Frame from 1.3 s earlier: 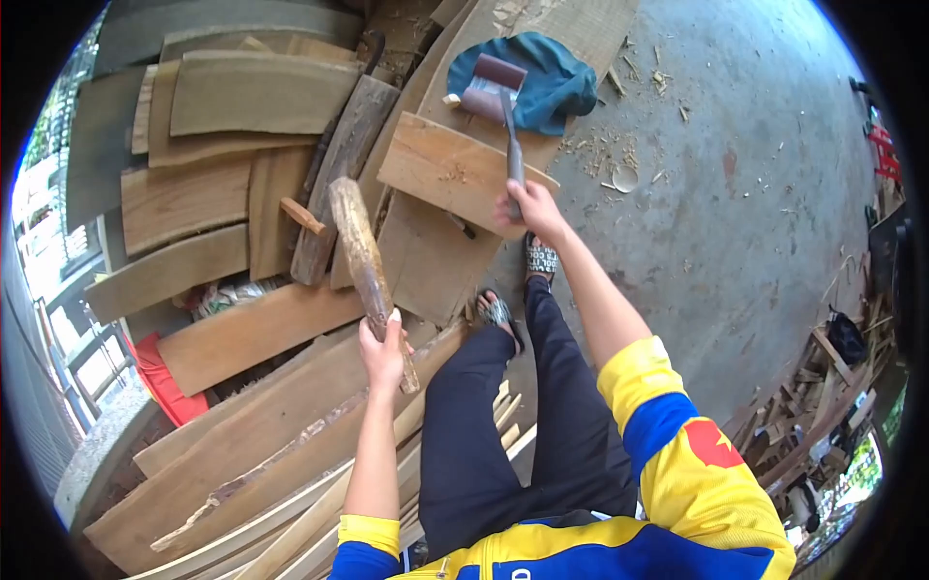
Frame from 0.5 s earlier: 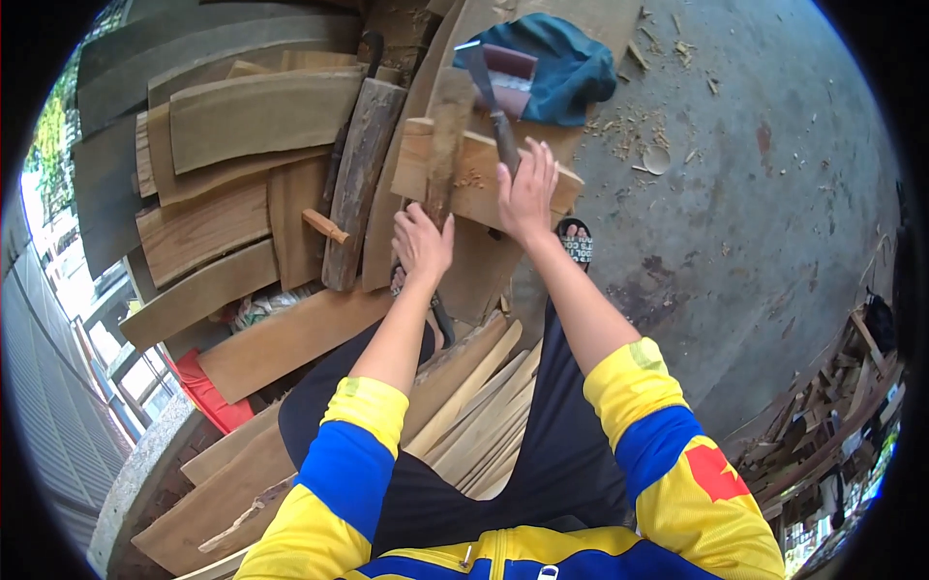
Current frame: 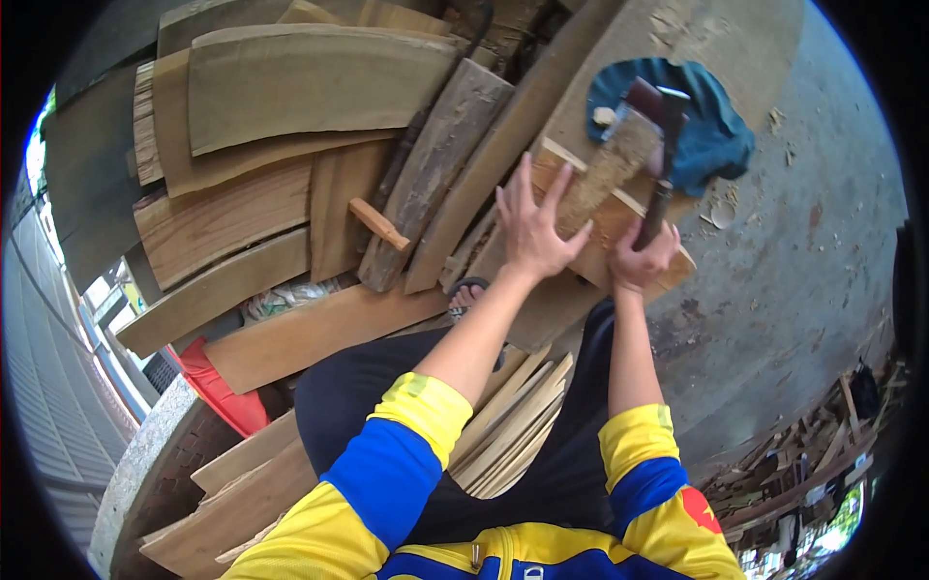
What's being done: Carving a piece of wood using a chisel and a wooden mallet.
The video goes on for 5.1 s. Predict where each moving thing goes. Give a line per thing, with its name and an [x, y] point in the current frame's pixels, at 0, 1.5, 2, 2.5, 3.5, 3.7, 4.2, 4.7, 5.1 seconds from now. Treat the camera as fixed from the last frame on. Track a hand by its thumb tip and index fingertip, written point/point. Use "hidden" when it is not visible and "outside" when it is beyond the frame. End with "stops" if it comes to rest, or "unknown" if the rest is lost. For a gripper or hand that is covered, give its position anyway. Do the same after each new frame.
long rough wooden stick: [592, 186] [573, 205] stops
flat chisel with wooden handle: [663, 181] [654, 156] [665, 165] [667, 162] [690, 286] [663, 318] [633, 284] [667, 332] [706, 343]
small carved orange wood piece: [379, 223] [379, 223] hidden hidden [510, 177] [542, 161] [553, 147] [564, 148] [566, 150]
left hand: [588, 227]/[573, 164] [541, 236]/[510, 174] [316, 258]/[322, 253] [328, 246]/[332, 241] [513, 260]/[518, 223] [559, 226]/[531, 195] [580, 209]/[542, 170] [583, 212]/[550, 171] [582, 212]/[550, 173]
right hand: [639, 217]/[658, 216] [635, 196]/[659, 192] [642, 200]/[667, 197] [645, 203]/[670, 199] [696, 318]/[707, 312] [677, 358]/[697, 344] [648, 291]/[654, 282] [676, 338]/[679, 332] [709, 337]/[716, 334]

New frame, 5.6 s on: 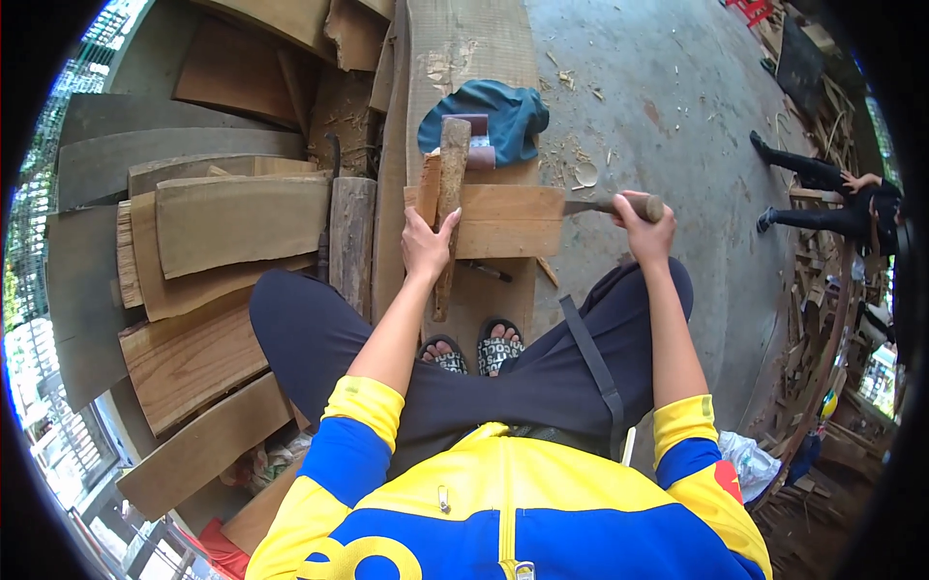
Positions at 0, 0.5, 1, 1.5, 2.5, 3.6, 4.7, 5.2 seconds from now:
long rough wooden stick: [450, 207] [452, 213] [482, 269] [478, 244] [483, 199] [483, 199] [498, 300] [490, 337]
flat chisel with wooden handle: [605, 206] [610, 204] [594, 191] [491, 209] [479, 200] [479, 196] [486, 303] [482, 293]
small carved orange wood piece: [428, 193] [439, 210] [465, 243] [455, 257] [440, 134] [450, 139] stops
left hand: [458, 213]/[420, 215] [460, 255]/[424, 231] [488, 298]/[449, 271] [486, 296]/[473, 284] [436, 158]/[421, 144] [416, 233]/[413, 226] [465, 339]/[474, 352] [455, 345]/[460, 355]
right hand: [620, 196]/[622, 196] [615, 203]/[620, 195] [598, 196]/[606, 180] [491, 266]/[479, 254] [469, 262]/[463, 252] [467, 263]/[462, 251] [471, 344]/[474, 322] [462, 323]/[464, 304]

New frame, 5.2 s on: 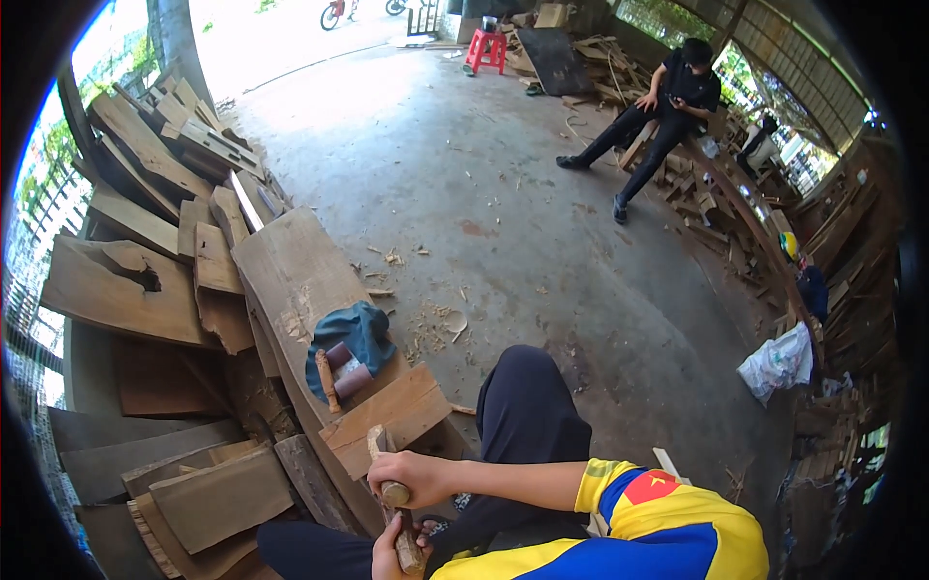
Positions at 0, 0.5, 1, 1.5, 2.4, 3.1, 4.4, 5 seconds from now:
long rough wooden stick: [395, 505] [399, 504] [385, 485] [383, 474] [399, 488] [401, 486] [390, 479] [390, 479]
flat chisel with wooden handle: [390, 478] [392, 475] [398, 474] [404, 494] [395, 472] [392, 474] [387, 488] [387, 490]
left hand: [403, 520]/[412, 524] [404, 521]/[422, 521] [401, 504]/[412, 506] [412, 508]/[419, 495] [441, 504]/[450, 508] [445, 500]/[455, 503] stops
right hand: [393, 505]/[382, 492] [370, 504]/[384, 482] [374, 495]/[386, 483] [394, 529]/[401, 512] [414, 507]/[417, 499] [409, 508]/[407, 498] [412, 521]/[406, 513] [416, 529]/[411, 519]

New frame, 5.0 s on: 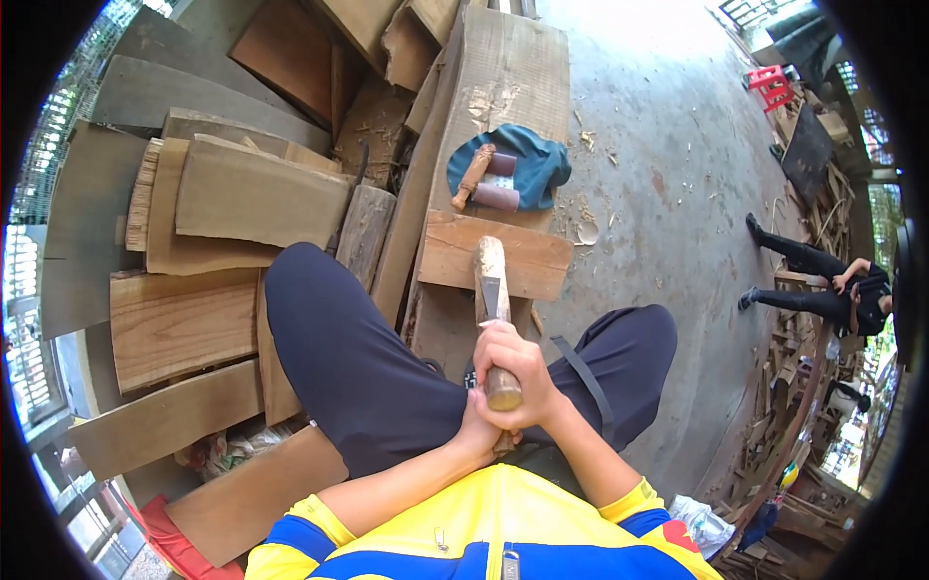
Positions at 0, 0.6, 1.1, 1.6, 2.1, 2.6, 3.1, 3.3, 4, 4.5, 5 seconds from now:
long rough wooden stick: [483, 316] [488, 322] [499, 328] [486, 327] [487, 325] [490, 326] [495, 315] [491, 317] [488, 314] [493, 313] [492, 305]
flat chisel with wooden handle: [495, 331] [500, 318] [587, 262] [572, 204] [541, 214] [552, 276] [545, 232] [549, 217] [527, 200] [529, 194] [561, 206]
left hand: [502, 375]/[516, 390] [513, 385]/[517, 388] [499, 357]/[498, 365] [468, 350]/[497, 370] [469, 352]/[499, 371] [473, 351]/[502, 369] [474, 345]/[499, 375] [470, 344]/[498, 373] [467, 341]/[496, 372] [469, 334]/[496, 366] [471, 331]/[496, 364]
right hand: [481, 391]/[492, 379] [473, 384]/[500, 357] [625, 239]/[620, 264] [592, 148]/[596, 178] [548, 163]/[558, 185] [568, 254]/[575, 277] [551, 196]/[560, 214] [562, 170]/[568, 186] [539, 147]/[541, 163] [536, 138]/[537, 152] [590, 162]/[594, 183]

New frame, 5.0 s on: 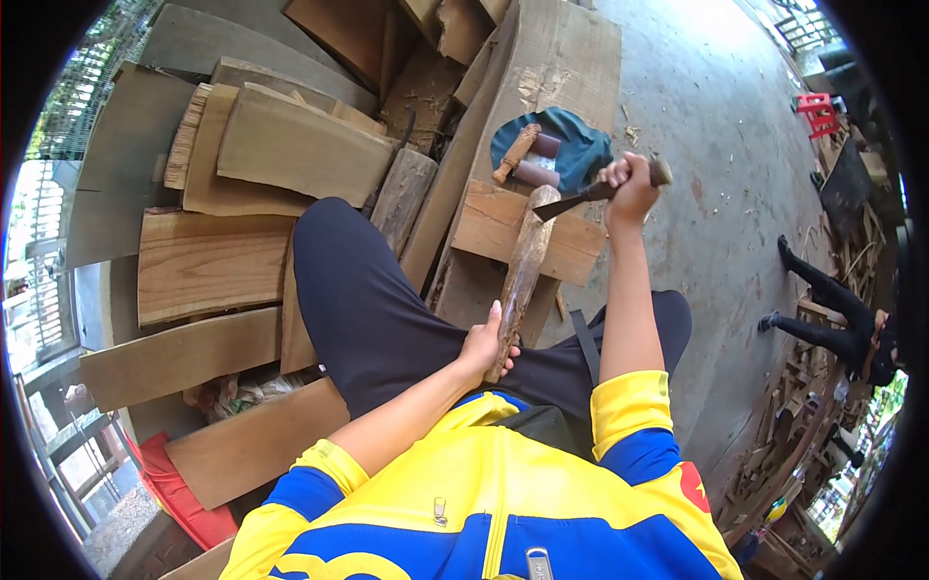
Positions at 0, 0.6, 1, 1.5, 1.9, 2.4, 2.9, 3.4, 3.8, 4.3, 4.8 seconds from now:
long rough wooden stick: [520, 280] [529, 288] [528, 288] [532, 299] [539, 292] [532, 293] [521, 286] [517, 287] [514, 277] [518, 271] [533, 281]
flat chisel with wooden handle: [598, 191] [605, 208] [614, 191] [602, 197] [590, 224] [606, 226] [592, 241] [533, 294] [542, 286] [523, 288] [538, 287]
left hand: [496, 302]/[516, 339] [520, 315]/[516, 349] [507, 310]/[516, 346] [529, 326]/[522, 349] [528, 340]/[521, 334] [512, 317]/[521, 342] [508, 320]/[513, 337] [506, 319]/[510, 333] [495, 308]/[507, 327] [505, 314]/[519, 341] [522, 322]/[540, 345]
right hand: [631, 154]/[632, 174] [638, 167]/[638, 184] [635, 149]/[641, 170] [620, 155]/[626, 177] [593, 183]/[599, 202] [622, 187]/[624, 207] [632, 234]/[636, 232] [534, 324]/[556, 305] [549, 320]/[571, 312] [535, 342]/[547, 305] [543, 342]/[559, 307]

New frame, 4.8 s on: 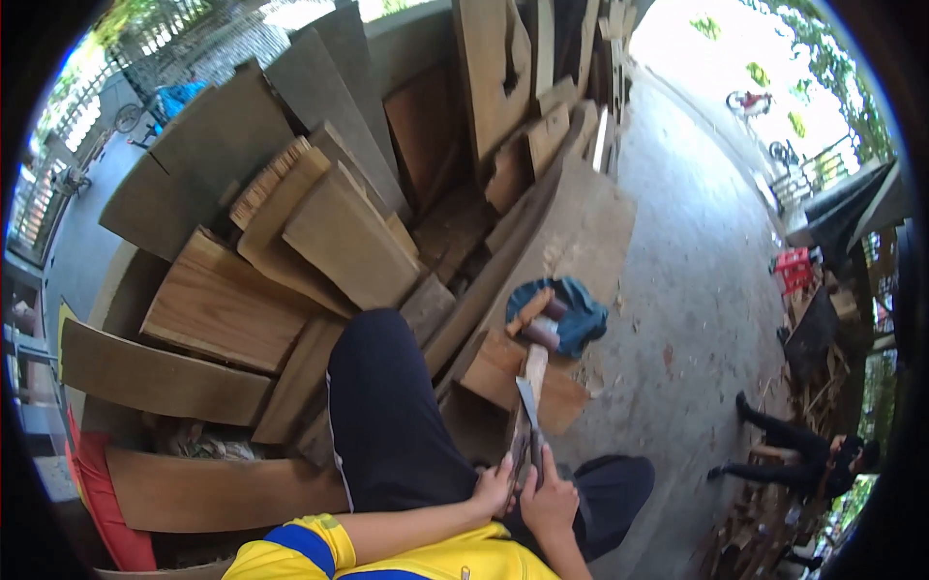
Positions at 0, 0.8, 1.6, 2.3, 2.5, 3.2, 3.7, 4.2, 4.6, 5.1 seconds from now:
left hand: [508, 454]/[519, 475] [506, 454]/[516, 472] [507, 457]/[513, 471] [508, 455]/[512, 470] [514, 456]/[516, 473] [514, 457]/[510, 470] [513, 455]/[506, 468] [503, 449]/[500, 462] [511, 446]/[513, 465] [507, 452]/[502, 462]

